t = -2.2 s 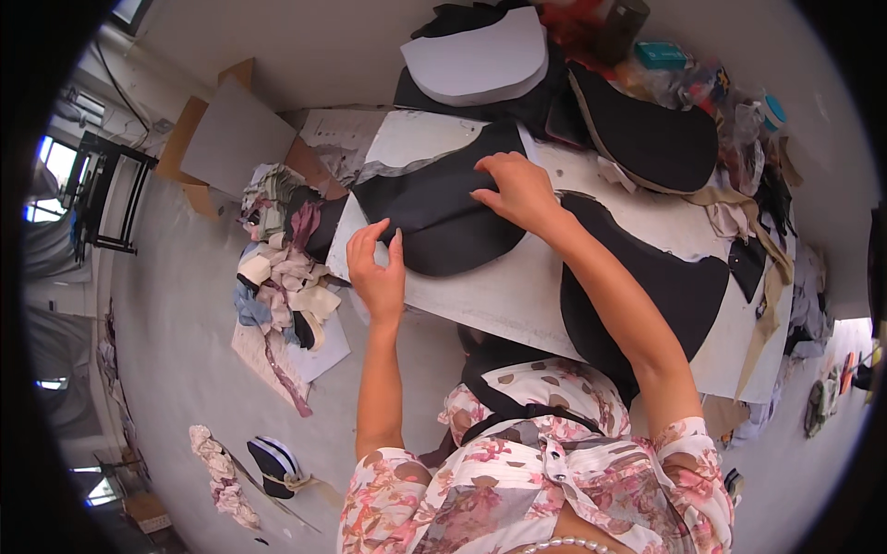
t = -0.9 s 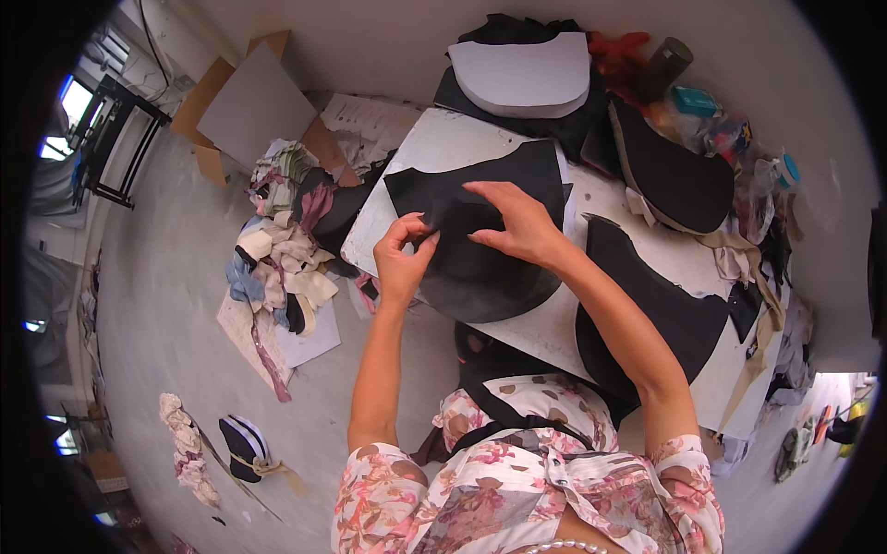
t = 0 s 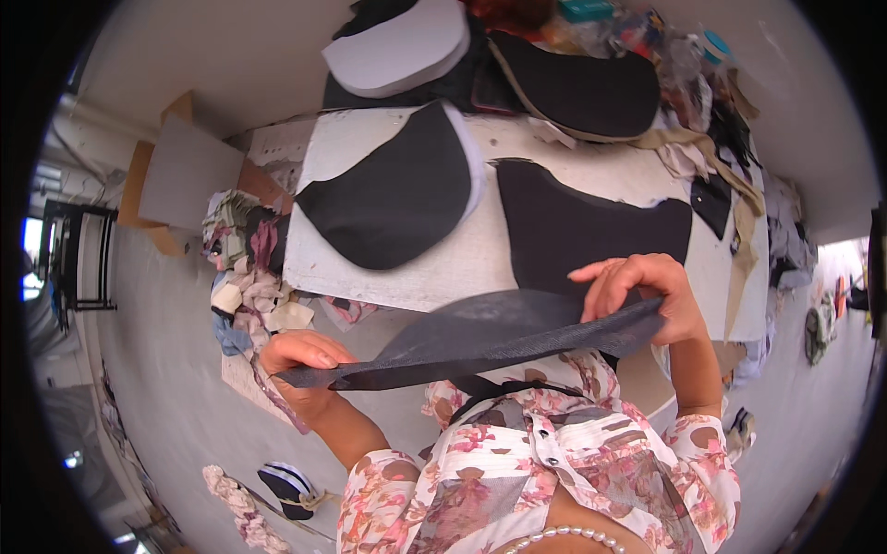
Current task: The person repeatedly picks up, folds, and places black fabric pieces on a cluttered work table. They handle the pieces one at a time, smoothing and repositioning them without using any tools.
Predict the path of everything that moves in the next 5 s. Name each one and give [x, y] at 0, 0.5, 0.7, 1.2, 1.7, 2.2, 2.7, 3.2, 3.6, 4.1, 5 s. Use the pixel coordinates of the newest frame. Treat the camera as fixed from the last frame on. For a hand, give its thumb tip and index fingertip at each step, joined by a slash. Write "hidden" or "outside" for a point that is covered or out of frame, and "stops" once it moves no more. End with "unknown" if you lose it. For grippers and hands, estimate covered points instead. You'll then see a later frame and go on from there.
sheer black mesh fabric piece: [478, 339] [621, 304] [613, 268] [607, 256] [616, 257] [608, 262] [608, 262] [608, 262] [608, 262] [608, 262] hidden
opaque black curved fabric piece: [579, 91] [579, 91] [579, 91] [579, 91] [579, 91] [579, 91] [572, 85] [574, 107] [596, 85] [663, 211] [593, 259]
left hand: [328, 367]/[319, 356] [502, 219]/[502, 216] [511, 195]/[503, 201] [509, 181]/[490, 188] [559, 243]/[560, 190] [553, 222]/[541, 172] [511, 99]/[522, 117] [558, 77]/[552, 61] [489, 33]/[485, 24] [459, 146]/[470, 125] [507, 176]/[495, 195]
right hand: [606, 333]/[612, 304] [692, 277]/[687, 275] [682, 248]/[677, 255] [668, 230]/[676, 238] [634, 248]/[661, 203] [589, 129]/[601, 125] [568, 112]/[567, 111] [579, 103]/[558, 76] [674, 107]/[676, 95] [753, 197]/[744, 189] [669, 212]/[676, 209]

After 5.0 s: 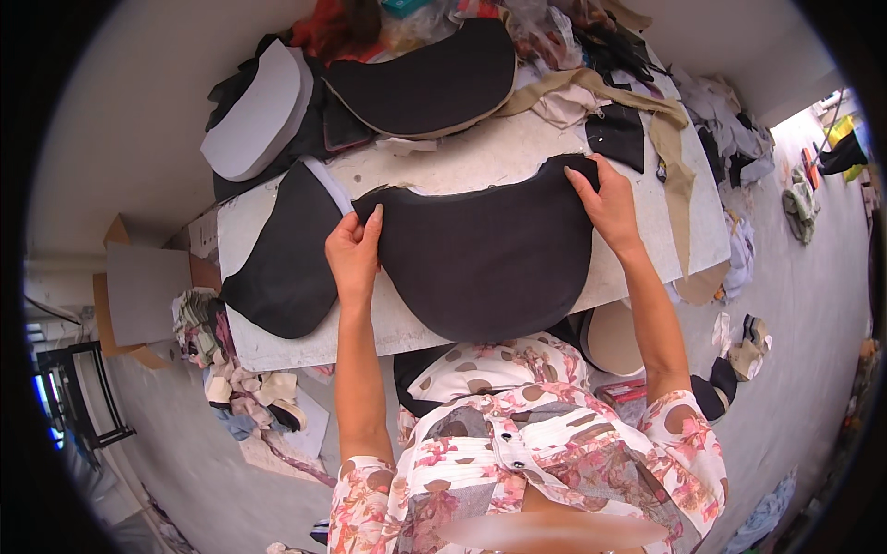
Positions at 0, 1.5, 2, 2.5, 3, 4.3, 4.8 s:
opaque black curved fabric piece: [485, 260] [479, 261] [484, 263] [394, 297] stops
sheer black mesh fabric piece: [288, 260] [288, 260] [288, 260] [288, 260] [294, 267] [290, 250] [273, 243]
left hand: [379, 208]/[376, 230] [387, 208]/[374, 223] [462, 250]/[437, 197] [416, 258]/[384, 219] [246, 338]/[248, 324] [271, 299]/[252, 288] [257, 274]/[258, 270]
right hand: [566, 172]/[577, 164] [497, 329]/[493, 307] [518, 245]/[521, 188] [449, 221]/[444, 203] [294, 288]/[294, 282] [284, 207]/[290, 213] [284, 256]/[283, 252]

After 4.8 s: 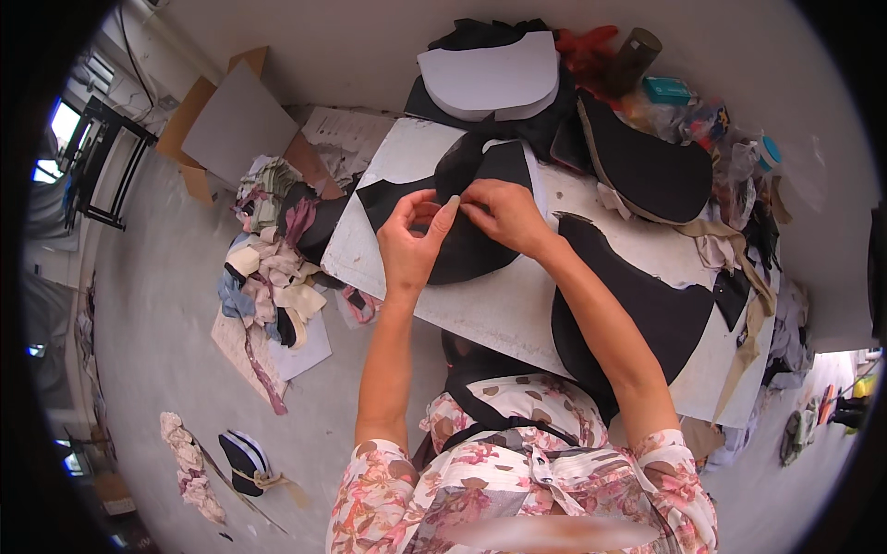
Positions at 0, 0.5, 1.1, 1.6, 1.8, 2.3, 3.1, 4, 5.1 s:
sheer black mesh fabric piece: [464, 187] [458, 198] [636, 183] [517, 282] [546, 302] [605, 343] [615, 323] [609, 321] [606, 324]
left hand: [438, 200]/[432, 197] [391, 232]/[388, 245] [446, 224]/[492, 224] [516, 253]/[525, 241] [528, 262]/[534, 247] [508, 295]/[502, 284] [565, 260]/[562, 259] [559, 239]/[547, 242] [590, 299]/[601, 252]
right hand: [468, 206]/[466, 201] [550, 143]/[537, 147] [661, 212]/[659, 204] [544, 332]/[553, 304] [575, 315]/[574, 260] [673, 376]/[688, 359] [689, 317]/[693, 313] [693, 320]/[692, 324] [652, 321]/[675, 288]

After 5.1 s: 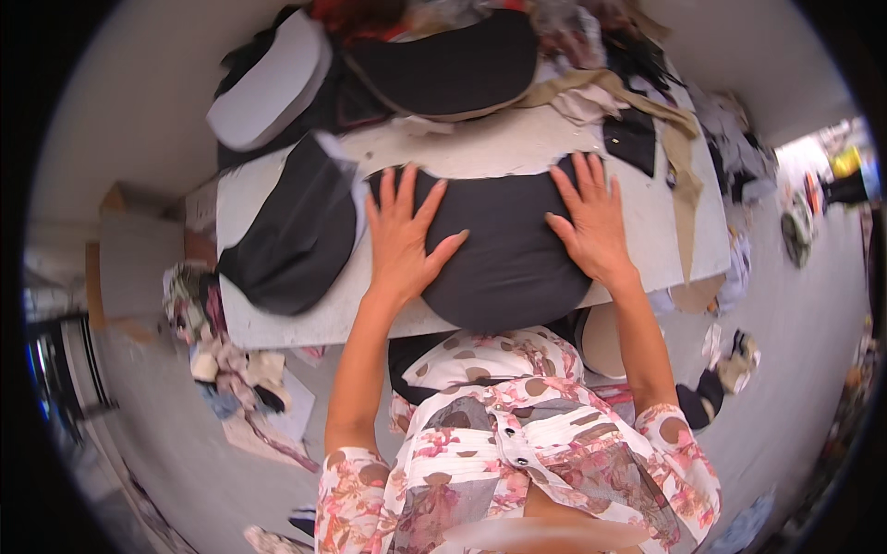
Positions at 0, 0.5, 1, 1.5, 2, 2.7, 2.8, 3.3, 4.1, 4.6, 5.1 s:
opaque black curved fabric piece: [446, 72] [446, 72] [446, 72] [446, 72] [446, 72] [446, 72] [446, 72] [446, 72] [448, 65] [442, 118] [435, 88]
left hand: [461, 234]/[443, 183] [331, 355]/[319, 344] [504, 433]/[521, 434] [503, 428]/[516, 429] [491, 433]/[499, 434] [355, 353]/[368, 353] [353, 342]/[367, 342] [393, 332]/[405, 317] [351, 133]/[366, 129] [394, 79]/[387, 78] [323, 90]/[320, 70]
right hand: [551, 217]/[559, 170] [588, 193]/[585, 154] [603, 177]/[596, 140] [607, 183]/[601, 146] [588, 190]/[584, 155] [585, 152]/[588, 137] [584, 142]/[586, 134] [522, 132]/[519, 128] [447, 87]/[447, 87] [455, 100]/[429, 58] [552, 71]/[550, 61]

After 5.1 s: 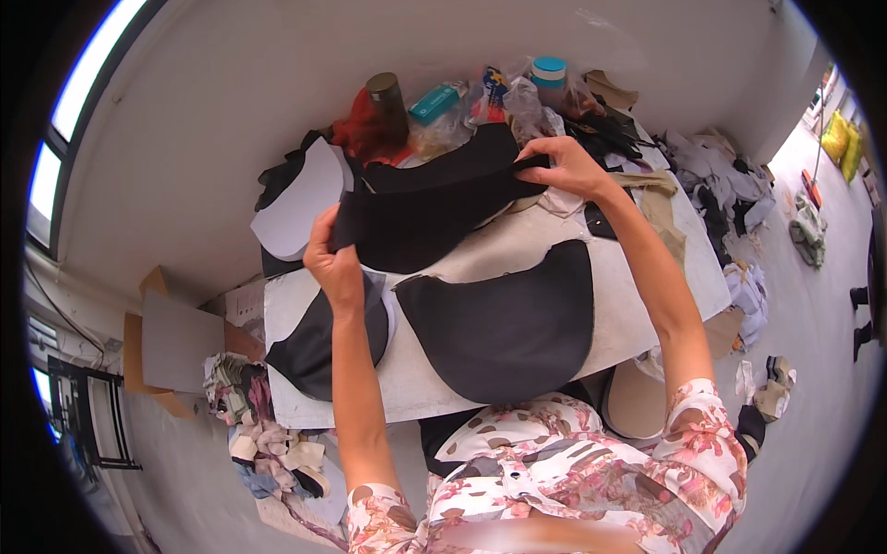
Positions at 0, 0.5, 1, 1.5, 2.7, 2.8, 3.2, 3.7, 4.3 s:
opaque black curved fabric piece: [430, 215] [482, 293] [502, 335] [504, 334] [499, 333] [500, 333] [500, 331] [504, 336] [487, 347]
left hand: [347, 221]/[343, 205] [334, 289]/[340, 266] [392, 320]/[398, 305] [412, 294]/[403, 317] [409, 298]/[401, 306] [409, 298]/[401, 305] [413, 301]/[395, 290] [490, 350]/[473, 300] [356, 354]/[347, 347]
right hand: [521, 179]/[518, 170] [616, 197]/[597, 190] [617, 253]/[606, 254] [578, 252]/[591, 258] [580, 368]/[576, 360] [584, 369]/[582, 363] [571, 352]/[568, 322] [528, 327]/[524, 278] [378, 336]/[379, 328]

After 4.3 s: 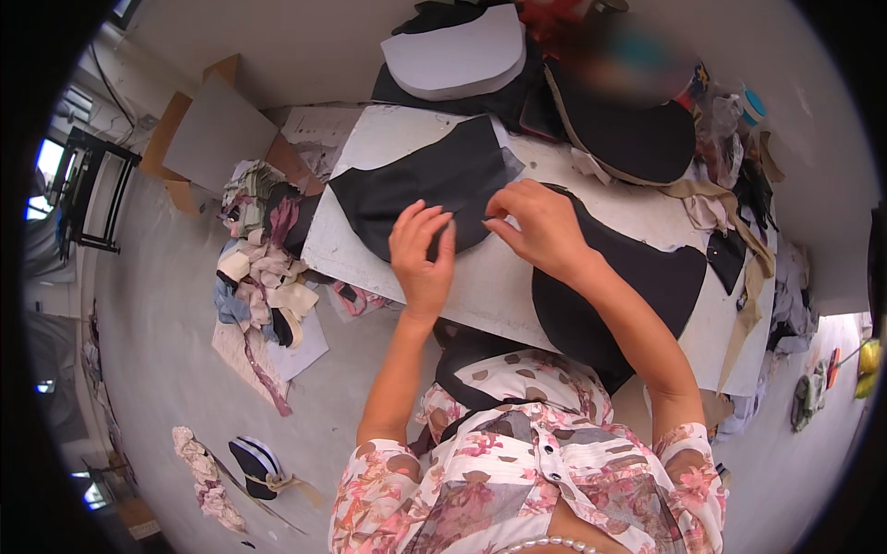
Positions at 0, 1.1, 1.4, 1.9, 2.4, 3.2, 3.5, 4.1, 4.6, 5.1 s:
sheer black mesh fabric piece: [423, 183] [395, 212] [505, 255] [601, 321] [593, 290] [613, 298] [613, 298] [613, 298] [613, 298] [600, 296]
left hand: [450, 229]/[446, 216] [307, 195]/[303, 192] [324, 241]/[317, 233] [533, 236]/[530, 238] [535, 219]/[521, 221] [569, 244]/[572, 210] [582, 278]/[592, 243] [581, 277]/[594, 241] [581, 278]/[595, 242] [576, 280]/[586, 232]
right hand: [492, 224]/[499, 216] [518, 167]/[512, 154] [657, 252]/[644, 247] [697, 329]/[701, 315] [680, 295]/[684, 287] [695, 301]/[704, 289] [651, 366]/[656, 343] [668, 368]/[665, 359] [662, 373]/[665, 372] [630, 301]/[653, 259]

